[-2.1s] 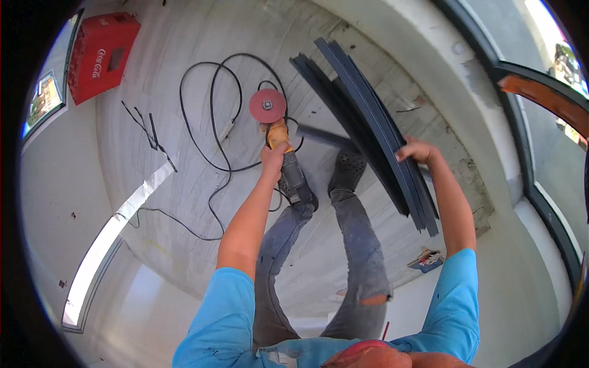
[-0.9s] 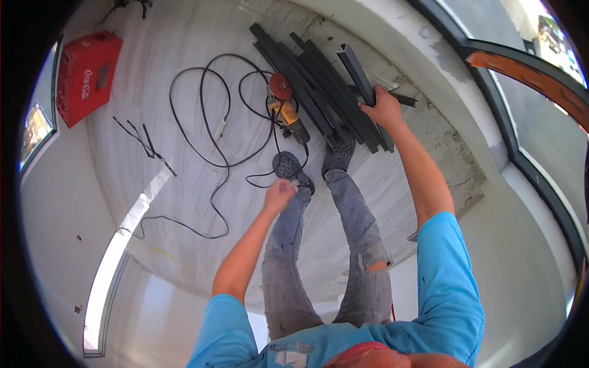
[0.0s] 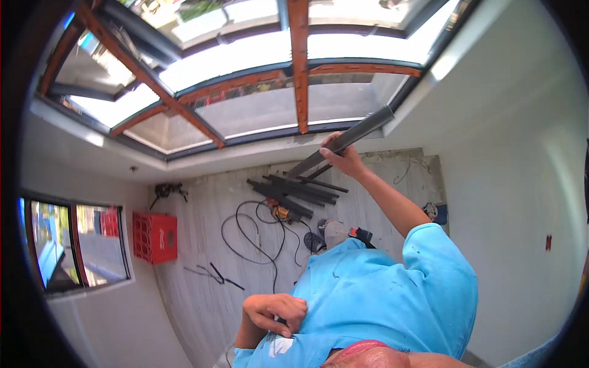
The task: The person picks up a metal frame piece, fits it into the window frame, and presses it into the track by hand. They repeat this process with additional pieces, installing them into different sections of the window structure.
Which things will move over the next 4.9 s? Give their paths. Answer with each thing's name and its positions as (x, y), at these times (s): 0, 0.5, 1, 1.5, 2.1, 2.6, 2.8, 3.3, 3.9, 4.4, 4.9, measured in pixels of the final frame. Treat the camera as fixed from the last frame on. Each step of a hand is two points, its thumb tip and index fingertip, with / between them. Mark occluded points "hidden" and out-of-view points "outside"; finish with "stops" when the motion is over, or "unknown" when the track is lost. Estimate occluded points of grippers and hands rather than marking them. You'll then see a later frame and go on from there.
black metal frame strip: (342, 141) (338, 175) (293, 147) (337, 120) (324, 114) (309, 105) (315, 66) (316, 53) (316, 53) (343, 43) outside
black-framed awning window sash: (373, 14) (373, 14) (373, 14) (377, 2) (381, 8) (376, 12) (378, 8) outside stops
left hand: (290, 333)/(289, 331) (301, 207)/(311, 200) (262, 146)/(274, 154) (334, 108)/(332, 120) (330, 101)/(326, 110) (315, 94)/(311, 101) (321, 60)/(316, 66) (278, 44)/(293, 45) (315, 26)/(309, 28) (248, 49)/(253, 48) (310, 59)/(317, 53)
right hand: (322, 150)/(326, 146) (343, 168)/(337, 163) (386, 49)/(385, 50) (379, 33)/(376, 46) (385, 44)/(386, 50) (386, 62)/(387, 68) (388, 62)/(389, 63) (384, 76)/(377, 61) (371, 104)/(364, 100) (415, 48)/(404, 38) outside

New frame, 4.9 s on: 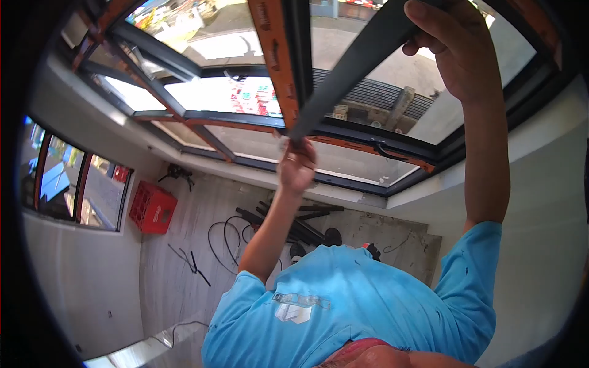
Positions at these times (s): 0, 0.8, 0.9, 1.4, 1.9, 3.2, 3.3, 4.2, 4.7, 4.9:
black metal frame strip: (354, 64) (310, 99) (267, 84) (319, 52) (308, 43) (300, 28) (300, 29) (300, 62) hidden hidden
left hand: (282, 141)/(291, 136) (252, 112)/(241, 90) (248, 88)/(227, 65) (345, 56)/(323, 24) (326, 32)/(302, 7) (313, 53)/(263, 16) (310, 54)/(263, 16) (298, 73)/(260, 44) (282, 266)/(286, 270) (285, 268)/(289, 272)
right hand: (422, 12)/outside (432, 114)/(424, 111) (396, 117)/(389, 118) (319, 98)/(327, 77) (327, 65)/(327, 53) outside outside (326, 112)/(323, 110) (317, 229)/(320, 228) (304, 225)/(307, 221)

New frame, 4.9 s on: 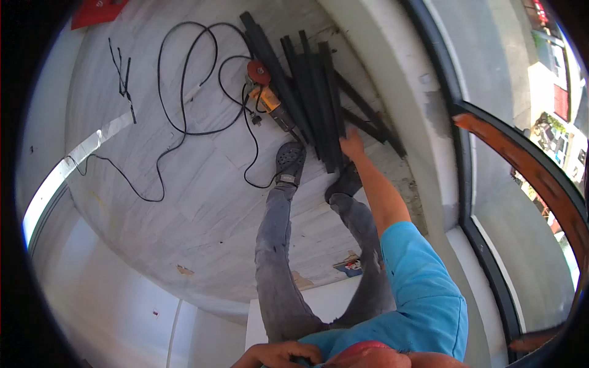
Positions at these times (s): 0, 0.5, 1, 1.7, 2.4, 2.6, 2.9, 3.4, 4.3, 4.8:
left hand: outside (312, 365)/(316, 360) (310, 293)/(311, 288) unknown
right hand: (342, 138)/(349, 133) (353, 151)/(358, 144) (342, 134)/(352, 127) outside unknown

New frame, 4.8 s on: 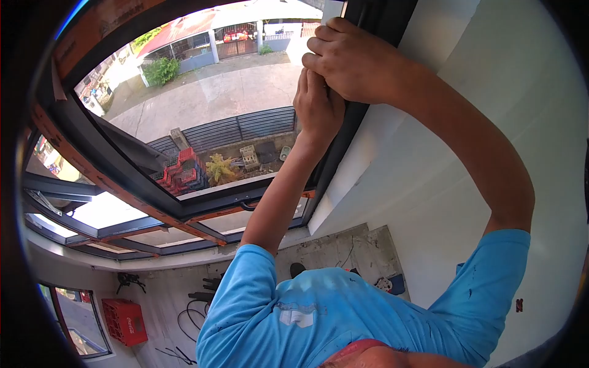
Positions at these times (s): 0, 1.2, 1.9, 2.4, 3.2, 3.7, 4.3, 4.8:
black metal frame strip: (336, 97) (322, 119) (322, 114) (320, 130) (323, 113) (325, 97) (319, 126) (319, 126)
left hand: (335, 80)/(324, 61) (314, 162)/(307, 153) (312, 163)/(305, 153) (312, 164)/(302, 154) (315, 164)/(308, 154) (317, 165)/(309, 155) (300, 165)/(297, 154) (257, 276)/(255, 277)
right hand: (325, 71)/(317, 62) (338, 73)/(340, 60) (338, 77)/(340, 72) (273, 103)/(286, 96) (258, 96)/(280, 94) (253, 126)/(265, 122) (278, 218)/(284, 215) (276, 249)/(281, 249)

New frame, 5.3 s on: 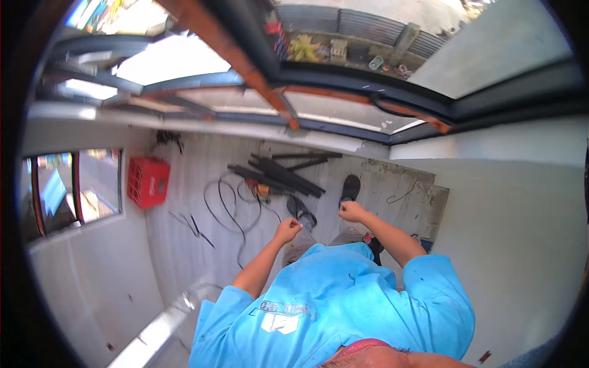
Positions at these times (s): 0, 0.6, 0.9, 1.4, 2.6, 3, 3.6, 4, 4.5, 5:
black metal frame strip: (306, 155) (300, 155) (303, 159) (242, 197) hidden hidden hidden hidden hidden hidden
left hand: (302, 226)/(297, 226) (300, 246)/(293, 243) (300, 247)/(293, 244) (253, 195)/(255, 192) unknown
right hand: (339, 215)/(342, 212) (309, 163)/(308, 155) (308, 164)/(308, 155) (283, 216)/(279, 203) unknown

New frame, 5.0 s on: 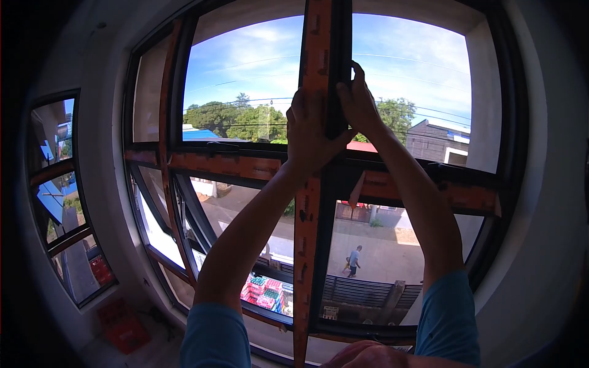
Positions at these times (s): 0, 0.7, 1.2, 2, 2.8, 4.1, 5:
black metal frame strip: (343, 69) (350, 72) (348, 69) (341, 72) (343, 66) (351, 62) (459, 103)
left hand: (351, 131)/(318, 91) (354, 136)/(314, 90) (351, 136)/(316, 93) (347, 134)/(320, 91) (349, 141)/(323, 91) (350, 138)/(318, 92) (412, 155)/(397, 115)
right hand: (340, 85)/(351, 62) (350, 83)/(358, 62) (347, 84)/(356, 60) (340, 84)/(357, 62) (336, 77)/(353, 57) (351, 34)/(356, 17) (477, 17)/(490, 14)

